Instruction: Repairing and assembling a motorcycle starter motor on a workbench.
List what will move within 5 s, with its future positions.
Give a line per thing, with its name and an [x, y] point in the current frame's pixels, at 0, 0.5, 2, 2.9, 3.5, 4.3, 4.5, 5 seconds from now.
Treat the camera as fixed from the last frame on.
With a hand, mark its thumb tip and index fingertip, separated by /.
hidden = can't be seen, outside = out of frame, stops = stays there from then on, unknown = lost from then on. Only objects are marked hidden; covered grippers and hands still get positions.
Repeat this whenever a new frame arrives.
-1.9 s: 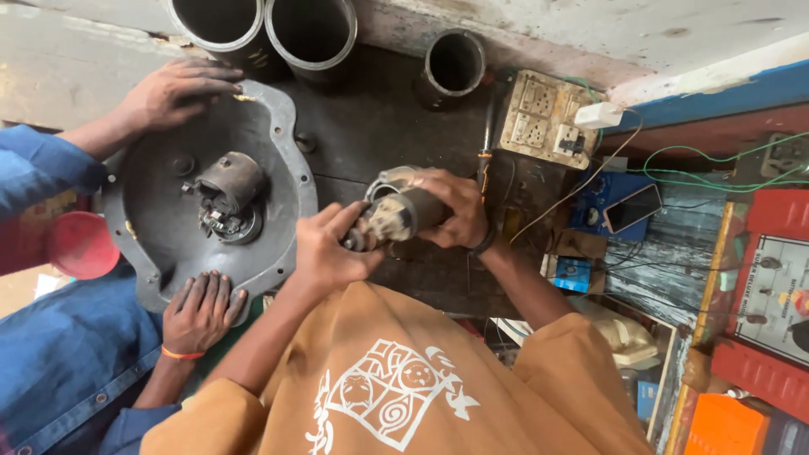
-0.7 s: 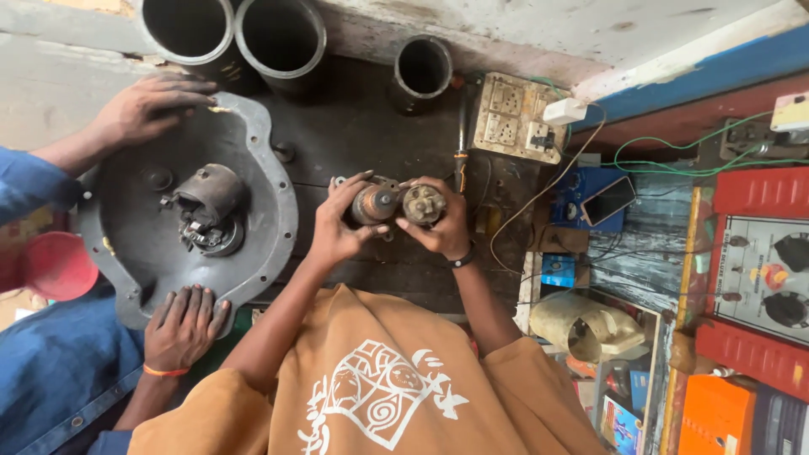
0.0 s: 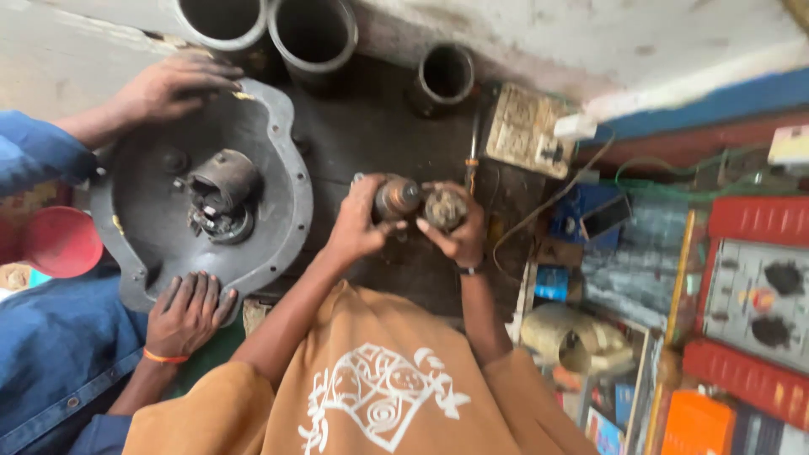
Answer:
starter motor armature with drive housing: [394, 200] [402, 202] [422, 210] [422, 210] [422, 210] [422, 210] [429, 210] [435, 210]
cylindrical starter solenoid: [444, 210] [491, 208] [296, 260] [282, 229] [287, 232] [283, 242] stops
small steel spanner: hidden hidden [335, 301] [458, 210] [478, 218] [482, 225] [479, 230] [629, 259]
left hand: [404, 226]/[392, 181] [407, 229]/[392, 183] [320, 278]/[303, 236] [299, 251]/[263, 230] [299, 257]/[263, 230] [403, 270]/[373, 200] [452, 235]/[441, 172] [439, 223]/[433, 167]
right hand: [423, 223]/[439, 190] [472, 228]/[484, 186] [331, 237]/[309, 271] [449, 213]/[461, 200] [466, 205]/[481, 198] [475, 221]/[475, 207] [476, 225]/[475, 208] [586, 230]/[599, 221]

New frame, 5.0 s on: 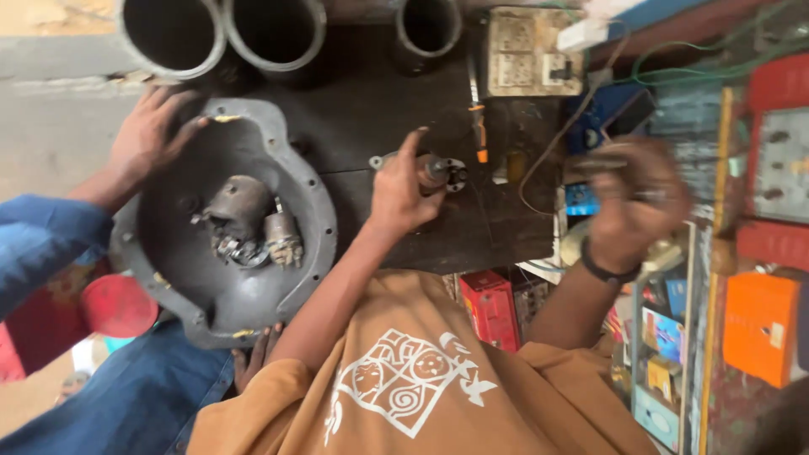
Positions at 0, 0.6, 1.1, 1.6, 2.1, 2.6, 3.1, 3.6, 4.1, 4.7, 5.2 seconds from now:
starter motor armature with drive housing: [431, 173] [428, 174] [427, 175] [408, 175] [406, 176] [408, 178] [407, 180] [408, 184] [414, 184] [403, 174] [405, 178]
small steel spanner: [648, 195] [355, 260] hidden hidden hidden hidden hidden hidden [456, 162] [448, 165] [467, 195]
left hand: [438, 186]/[421, 127] [445, 189]/[428, 155] [434, 189]/[424, 154] [413, 186]/[400, 151] [428, 204]/[409, 159] [430, 214]/[409, 157] [431, 212]/[407, 157] [428, 198]/[406, 166] [426, 191]/[404, 162] [412, 185]/[393, 154] [414, 193]/[401, 151]
right hand: [598, 170]/[611, 158] [351, 246]/[330, 223] [446, 198]/[476, 151] [437, 192]/[459, 162] [426, 178]/[454, 151] [421, 189]/[447, 153] [427, 183]/[452, 157] [432, 187]/[440, 149] [445, 179]/[450, 150] [442, 188]/[445, 172] [464, 202]/[454, 204]

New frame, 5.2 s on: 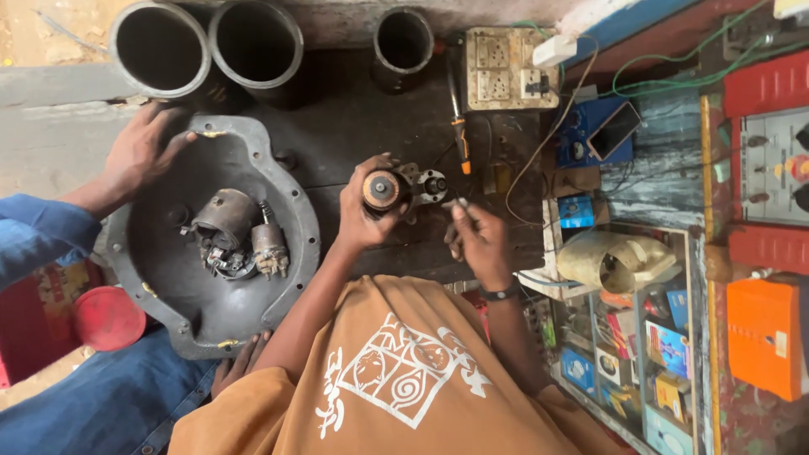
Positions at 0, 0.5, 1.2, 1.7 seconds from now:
starter motor armature with drive housing: [391, 190] [394, 191] [402, 202] [402, 212]
small steel spanner: [456, 203] [422, 210] stops
left hand: [402, 204]/[386, 164] [406, 225]/[389, 158] [418, 219]/[391, 163] [417, 223]/[402, 167]
right hand: [454, 211]/[445, 214] [428, 227]/[424, 213] [425, 211]/[433, 204] [426, 210]/[421, 225]

